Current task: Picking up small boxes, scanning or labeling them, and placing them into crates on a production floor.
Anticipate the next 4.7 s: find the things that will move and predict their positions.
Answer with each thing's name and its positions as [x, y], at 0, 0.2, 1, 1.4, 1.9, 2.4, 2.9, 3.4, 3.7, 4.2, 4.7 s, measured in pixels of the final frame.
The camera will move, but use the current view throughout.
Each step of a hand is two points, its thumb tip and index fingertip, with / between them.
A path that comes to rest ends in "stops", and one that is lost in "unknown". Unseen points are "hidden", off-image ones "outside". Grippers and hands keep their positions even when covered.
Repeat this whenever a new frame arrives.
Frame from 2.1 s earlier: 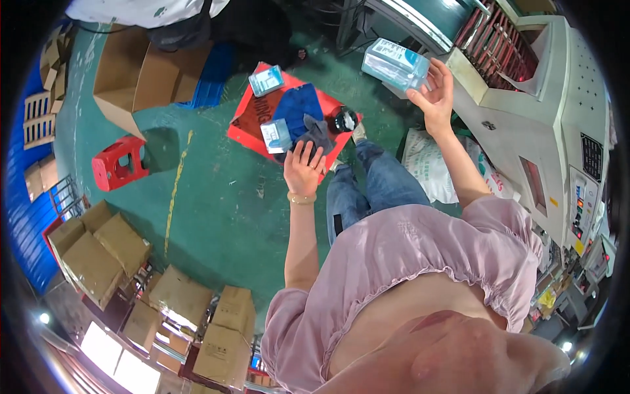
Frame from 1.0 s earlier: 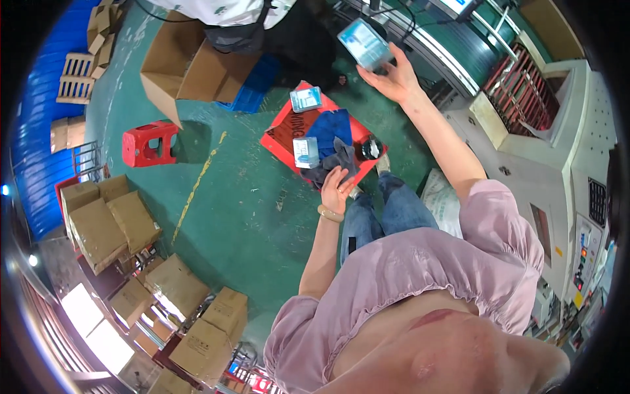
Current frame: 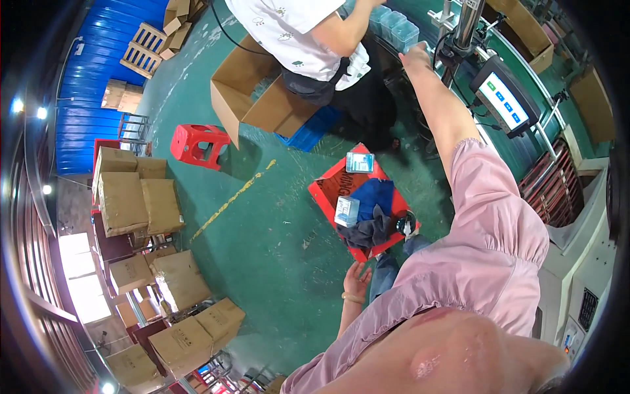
clear plastic box with teal label: [346, 211] [346, 211] [351, 210] [343, 212] [335, 225] [318, 234] [316, 250] [299, 263] [296, 249] [309, 256] [343, 272]
dark spray bottle with white nozzle: [406, 225] [406, 225] [406, 225] [407, 220] [405, 217] [406, 217] [415, 237] [438, 242] [436, 244] [395, 273] [369, 264]
left hand: [353, 266]/[357, 262] [355, 261]/[358, 256] [364, 220]/[340, 212] [330, 217]/[356, 215] [324, 229]/[355, 224] [338, 239]/[336, 222] [341, 246]/[299, 228] [305, 242]/[304, 257] [319, 238]/[266, 218] [284, 237]/[312, 211] [335, 249]/[357, 243]
right hand: [400, 54]/[421, 51] [402, 59]/[412, 55] [443, 211]/[449, 193] [408, 218]/[422, 199] [405, 211]/[416, 198] [406, 208]/[413, 203] [416, 222]/[423, 199] [440, 218]/[442, 209] [442, 219]/[443, 210] [395, 244]/[392, 227] [376, 265]/[375, 245]

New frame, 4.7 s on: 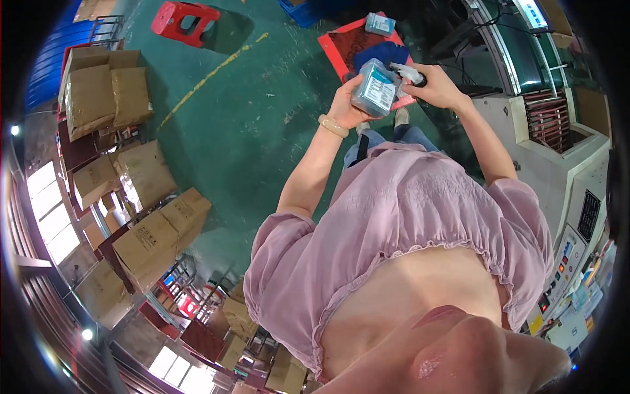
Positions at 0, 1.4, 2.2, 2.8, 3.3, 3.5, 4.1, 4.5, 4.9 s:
clear plastic box with teal label: [375, 88] [367, 96] [362, 114] [373, 109] [380, 118] [377, 111] [381, 111] [384, 118] [386, 123]
dark spray bottle with white nozzle: [406, 81] [424, 84] [414, 72] stops
grey cloth: [383, 85] [383, 85] [368, 82] [367, 80] [368, 75] [371, 79] [380, 79] [379, 79] [375, 80]
left hand: [357, 75]/[378, 76] [350, 83]/[368, 86] [349, 105]/[366, 111] [360, 99]/[376, 105] [369, 102]/[385, 108] [365, 101]/[381, 106] [370, 98]/[386, 105] [372, 100]/[387, 107] [372, 106]/[389, 112]
right hand: [407, 90]/[404, 74] [414, 79]/[420, 66] [380, 93]/[383, 90] [381, 94]/[381, 91] [375, 89]/[373, 87] [388, 96]/[388, 93] [395, 100]/[393, 96] [391, 99]/[389, 96] [383, 94]/[382, 92]

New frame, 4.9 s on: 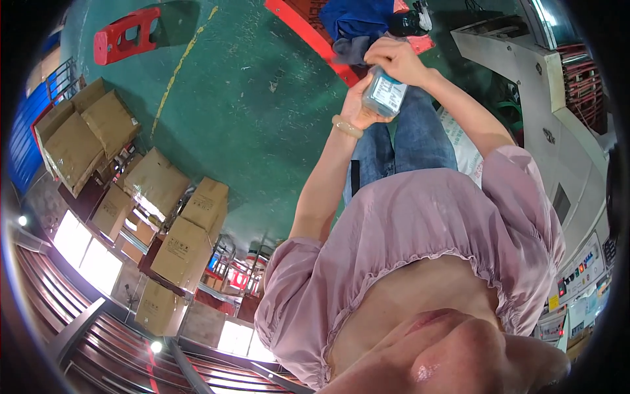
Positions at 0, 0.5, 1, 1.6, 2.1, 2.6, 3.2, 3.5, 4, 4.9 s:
clear plastic box with teal label: [385, 93] [377, 84] [362, 78] [353, 70] [357, 66] [366, 68] [360, 70] [363, 69] [366, 65] [364, 60]
dark spray bottle with white nozzle: [408, 23] [408, 23] [408, 23] [408, 23] [408, 64] [409, 63] [423, 18] [417, 15] stops
grey cloth: [354, 49] [371, 42] [382, 22] [380, 31] [380, 31] [380, 31] [380, 31] [380, 31] [375, 28] [376, 21]
left hand: [362, 73]/[386, 77] [355, 70]/[384, 72] [337, 68]/[368, 69] [366, 92]/[332, 63] [369, 88]/[338, 58] [375, 90]/[347, 58] [367, 89]/[342, 60] [373, 87]/[346, 62] [371, 76]/[352, 52] [370, 74]/[350, 52]
right hand: [373, 59]/[370, 55] [388, 62]/[384, 58] [380, 36]/[365, 36] [417, 41]/[445, 32] [406, 75]/[397, 57] [408, 75]/[402, 58] [423, 11]/outside [411, 28]/[433, 15] [378, 51]/[377, 46] [372, 42]/[373, 39]

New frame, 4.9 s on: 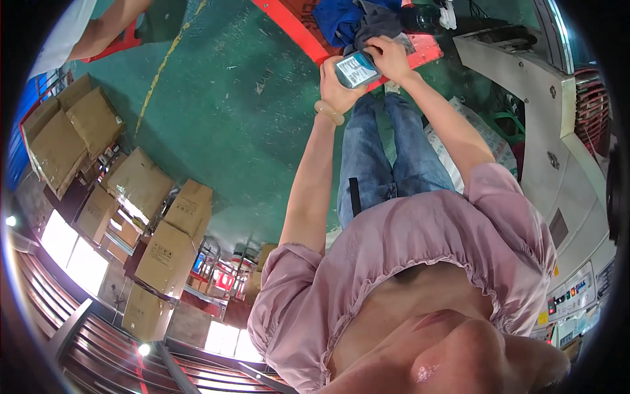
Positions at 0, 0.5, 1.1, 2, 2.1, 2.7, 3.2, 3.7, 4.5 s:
clear plastic box with teal label: [356, 69] [356, 71] [341, 69] outside hidden hidden hidden hidden hidden
grey cloth: [378, 27] [381, 28] [382, 34] [412, 49] [412, 49] [350, 39] [352, 44] [347, 48] [347, 48]
left hand: [363, 84]/[341, 59] [362, 86]/[340, 61] [353, 90]/[321, 61] [330, 43]/[293, 12] [383, 58]/[361, 26] [349, 58]/[337, 55] [364, 65]/[328, 47] [397, 67]/[383, 36] [384, 20]/[398, 16]
right hand: [367, 48]/[368, 44] [377, 55]/[376, 51] [391, 59]/[396, 52] [431, 96]/[435, 88] [440, 104]/[443, 97] [440, 112]/[441, 107] [451, 131]/[453, 128] [407, 181]/[407, 181] [358, 225]/[358, 225]

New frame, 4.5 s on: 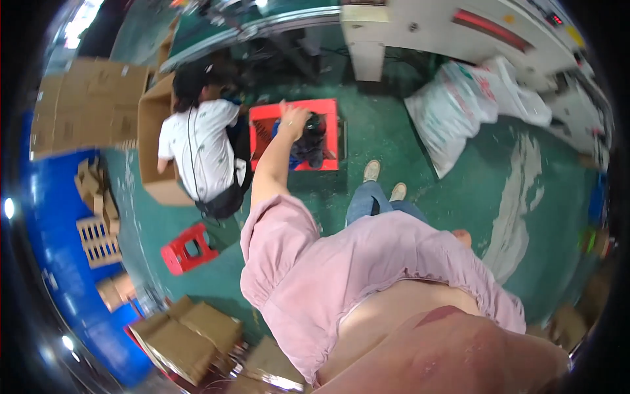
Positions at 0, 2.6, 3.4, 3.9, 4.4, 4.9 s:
left hand: [300, 122]/[301, 114] [592, 183]/[587, 170] unknown
right hand: [453, 232]/[454, 232] [566, 243]/[566, 243] unknown

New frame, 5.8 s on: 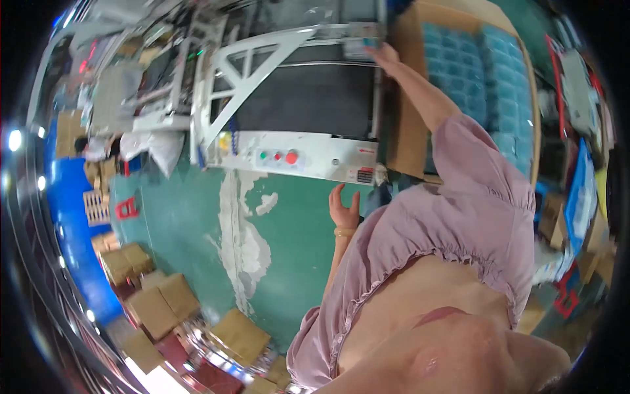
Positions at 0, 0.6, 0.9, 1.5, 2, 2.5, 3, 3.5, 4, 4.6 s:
clear plastic box with teal label: [360, 48] [340, 66] [340, 66] hidden hidden hidden hidden hidden hidden hidden
stack of clear plastic boxes: hidden [465, 142] [468, 136] [465, 125] [472, 101] [395, 93] [304, 193] [309, 179] [354, 148] [335, 155]
clear plastic box with teal label: hidden hidden hidden hidden [493, 61] [426, 20] [316, 72] [263, 105] stops
clear plastic box with teal label: hidden hidden hidden hidden [466, 84] [387, 81] [297, 193] [303, 178] [345, 139] [308, 69]
left hand: [357, 194]/[342, 185] [441, 132]/[443, 145] [455, 123]/[463, 143] [450, 123]/[462, 139] [463, 136]/[451, 111] [404, 135]/[376, 104] [338, 203]/[319, 195] [340, 190]/[316, 183] [365, 168]/[331, 152] [361, 176]/[323, 162]
right hand: [361, 47]/[367, 50] [486, 102]/[489, 97] [457, 92]/[469, 80] [447, 81]/[463, 65] [485, 81]/[492, 44] [423, 41]/outside [327, 78]/[327, 52] [315, 118]/[296, 102] [377, 150]/[330, 105] [339, 82]/[321, 46]

